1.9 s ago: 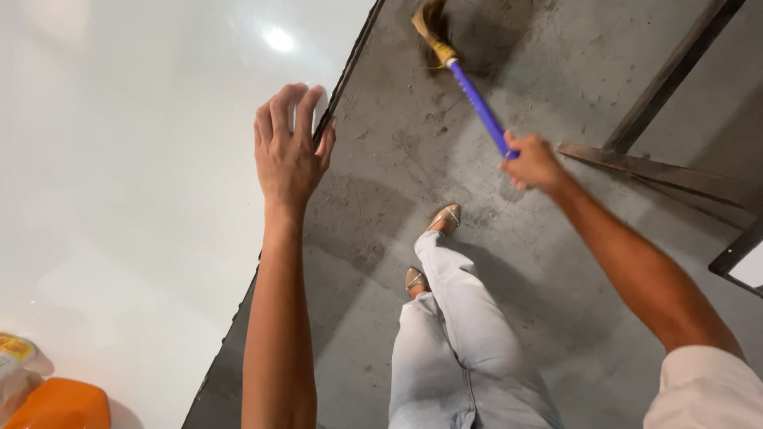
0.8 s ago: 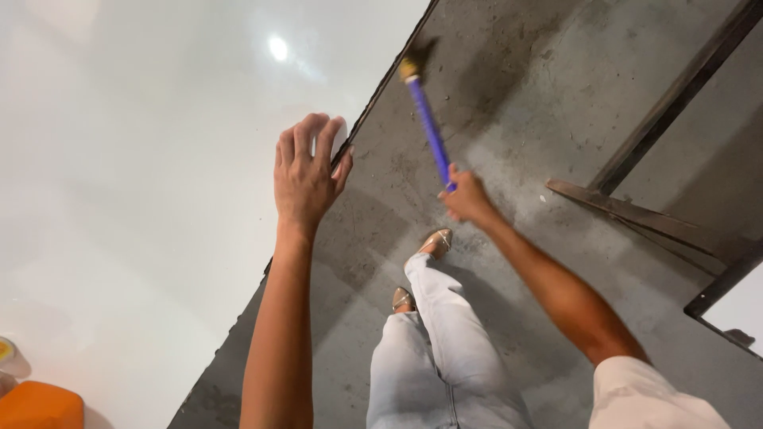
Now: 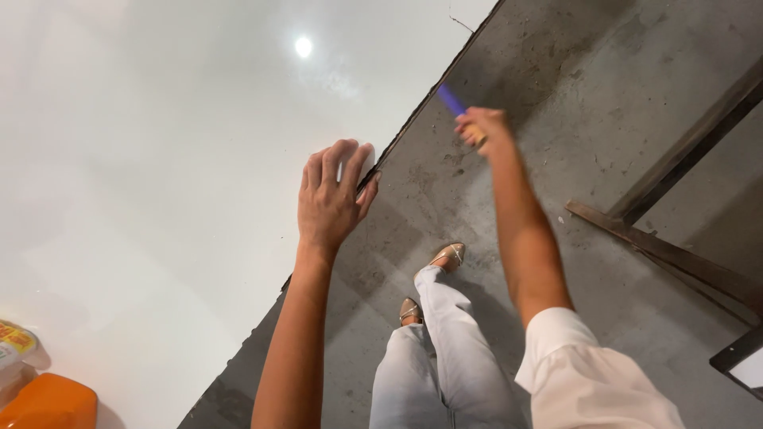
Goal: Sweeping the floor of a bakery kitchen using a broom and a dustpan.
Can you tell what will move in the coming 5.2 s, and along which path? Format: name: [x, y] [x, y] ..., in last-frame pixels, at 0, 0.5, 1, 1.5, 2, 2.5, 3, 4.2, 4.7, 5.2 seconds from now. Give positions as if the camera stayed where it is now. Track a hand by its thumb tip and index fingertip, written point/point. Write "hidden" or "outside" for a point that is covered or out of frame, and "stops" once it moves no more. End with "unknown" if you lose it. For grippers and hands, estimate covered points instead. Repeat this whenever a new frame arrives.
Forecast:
purple-handled broom: [451, 100] [381, 233] [513, 148] [449, 236] [545, 136] [606, 22] hidden [526, 250] outside [615, 126]
left hand: [374, 173]/[363, 145] [376, 168]/[367, 143] [375, 171]/[366, 145] [377, 170]/[368, 146] [378, 173]/[368, 148] [378, 182]/[369, 150] [356, 194]/[348, 166] [351, 191]/[340, 159] [335, 195]/[323, 170] [383, 161]/[370, 130]
right hand: [454, 123]/[455, 122] [424, 277]/[420, 250] [575, 193]/[575, 177] [523, 308]/[521, 273] [610, 188]/[607, 164] [619, 116]/[628, 98] unknown

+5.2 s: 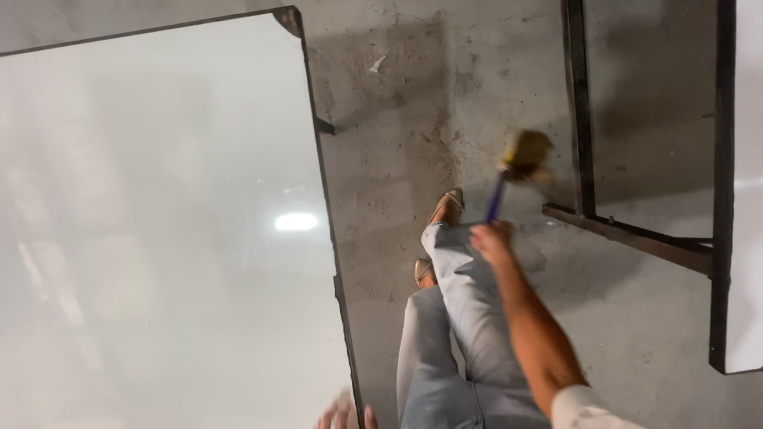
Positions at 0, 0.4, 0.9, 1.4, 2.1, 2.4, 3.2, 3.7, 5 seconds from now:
purple-handled broom: [500, 187] [455, 118] [536, 151] [524, 109] [450, 57] [465, 81] [558, 41] outside outside
left hand: [364, 392]/[340, 391] [331, 136]/[304, 118] [301, 26]/[269, 6] [309, 33]/[275, 17] [312, 33]/[278, 11] [317, 31]/[283, 7] [306, 77]/[278, 58] [305, 93]/[279, 71] [312, 71]/[286, 46]
right hand: [474, 227]/[483, 228] [470, 225]/[478, 204] [491, 189]/[497, 190] [509, 212]/[527, 191] [438, 131]/[450, 115] [476, 198]/[493, 169] [509, 61]/[518, 67] [472, 24]/outside [444, 64]/[452, 58]

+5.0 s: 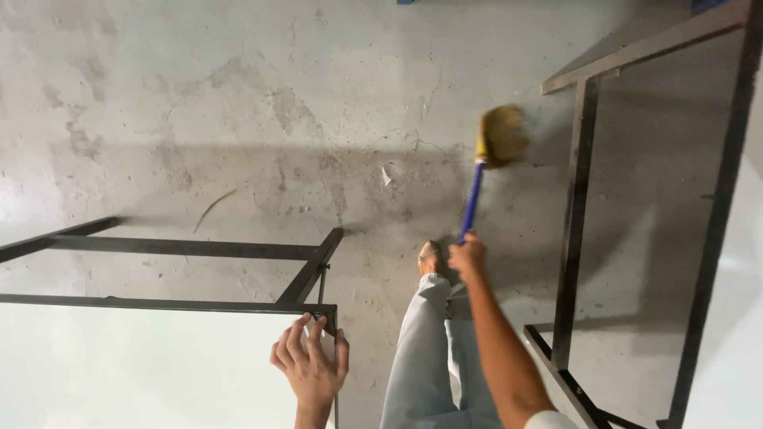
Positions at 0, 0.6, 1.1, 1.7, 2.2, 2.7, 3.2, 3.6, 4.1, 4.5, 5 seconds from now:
purple-handled broom: [477, 182] [476, 253] outside outside outside outside outside outside outside outside outside
left hand: [339, 337]/[320, 319] [342, 335]/[322, 318] [385, 345]/[391, 343] [416, 337]/[396, 330] outside outside outside outside outside outside outside
right hand: [454, 245]/[462, 235] [490, 372]/[504, 340] outside outside outside outside outside outside outside outside outside

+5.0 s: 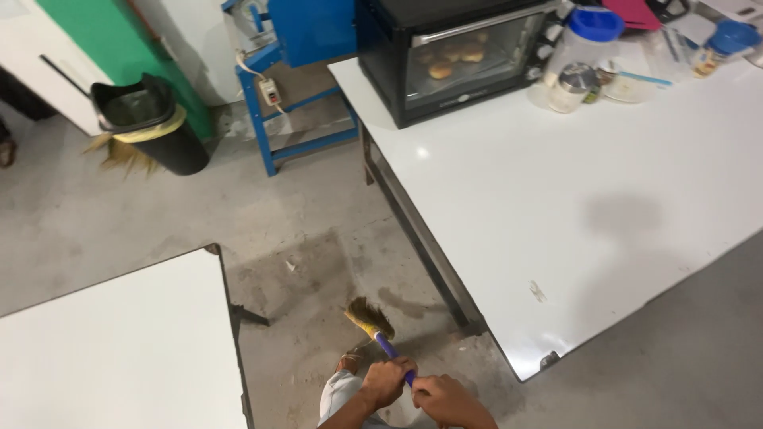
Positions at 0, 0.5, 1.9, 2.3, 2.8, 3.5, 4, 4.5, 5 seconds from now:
purple-handled broom: [385, 344] [342, 323] [265, 135] [232, 90] [148, 64] [14, 57] outside outside outside
left hand: [406, 380]/[412, 374] [374, 357]/[380, 342] [317, 172]/[311, 164] [290, 138]/[280, 127] [216, 115]/[207, 103] [99, 113]/[94, 110] [2, 93]/outside outside outside
right hand: [418, 397]/[421, 407] [385, 377]/[389, 377] [309, 154]/[314, 158] [289, 118]/[289, 120] [212, 79]/[213, 82] [74, 79]/[73, 79] outside outside [0, 51]/[7, 53]

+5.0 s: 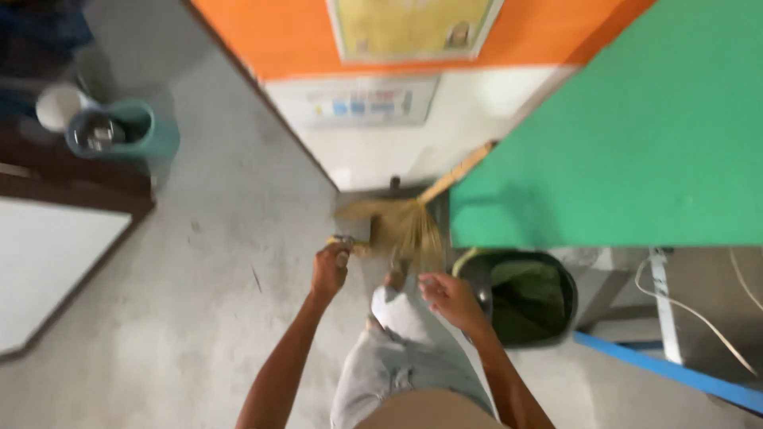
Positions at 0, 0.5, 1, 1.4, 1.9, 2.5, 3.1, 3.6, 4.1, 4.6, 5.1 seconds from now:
purple-handled broom: [345, 247] [368, 175] [367, 165] [365, 168] [365, 168] [365, 168] [347, 171] [398, 186] [431, 187] [443, 179] [443, 179]
straw broom with tan handle: [421, 201] [421, 201] [423, 203] [421, 207] [424, 206] [417, 229] [414, 241] [397, 337] [392, 383] [381, 364] [385, 346]
green dustpan with long black handle: [395, 191] [395, 191] [395, 191] [395, 191] [400, 191] [402, 187] [394, 205] [396, 295] [397, 341] [399, 329] [403, 342]
left hand: [343, 257]/[350, 248] [363, 183]/[365, 179] [362, 174]/[353, 174] [382, 199]/[371, 191] [397, 211]/[407, 205] [334, 191]/[306, 185] [343, 174]/[340, 169] [406, 177]/[401, 173] [434, 181]/[427, 178] [436, 191]/[435, 184] [355, 351]/[378, 365]
right hand: [426, 292]/[422, 279] [461, 182]/[469, 179] [467, 156]/[494, 149] [463, 164]/[481, 167] [471, 157]/[477, 160] [428, 210]/[422, 211] [402, 232]/[408, 230] [358, 354]/[379, 350] [346, 387]/[366, 387] [343, 369]/[365, 370] [346, 397]/[370, 389]

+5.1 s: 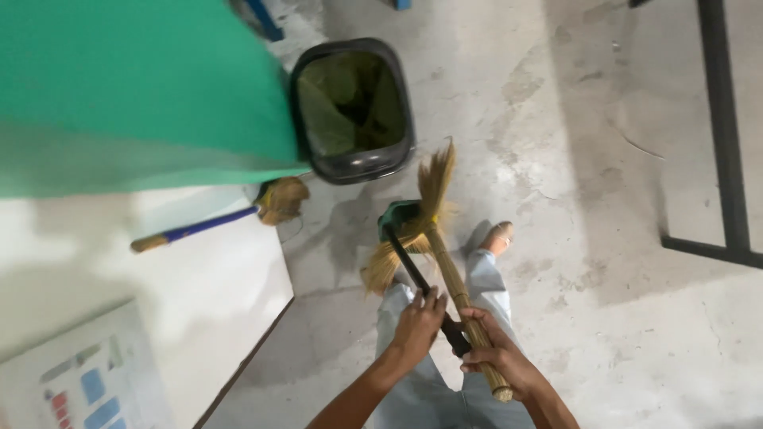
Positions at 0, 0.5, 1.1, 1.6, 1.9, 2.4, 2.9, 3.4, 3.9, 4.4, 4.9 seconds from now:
straw broom with tan handle: [439, 248] [596, 244] [660, 303] [678, 138] [727, 228] [595, 130] [613, 115] outside outside outside outside
green dustpan with long black handle: [411, 269] [474, 180] [524, 160] [524, 147] [518, 134] [510, 92] [503, 82] [494, 92] [514, 81] [518, 77] [523, 68]
left hand: [430, 320]/[442, 292] [464, 214]/[466, 201] [492, 178]/[485, 171] [505, 158]/[499, 150] [504, 144]/[497, 138] [500, 110]/[499, 101] [501, 92]/[490, 86] [474, 91]/[471, 88] [477, 48]/[460, 62] [490, 46]/[475, 65] [485, 47]/[482, 58]
right hand: [468, 356]/[463, 313] [664, 405]/[660, 368] [640, 304]/[637, 304] [665, 227]/[663, 217] [702, 290]/[700, 287] [570, 189]/[568, 185] [663, 236]/[664, 218] outside outside [760, 131]/outside outside

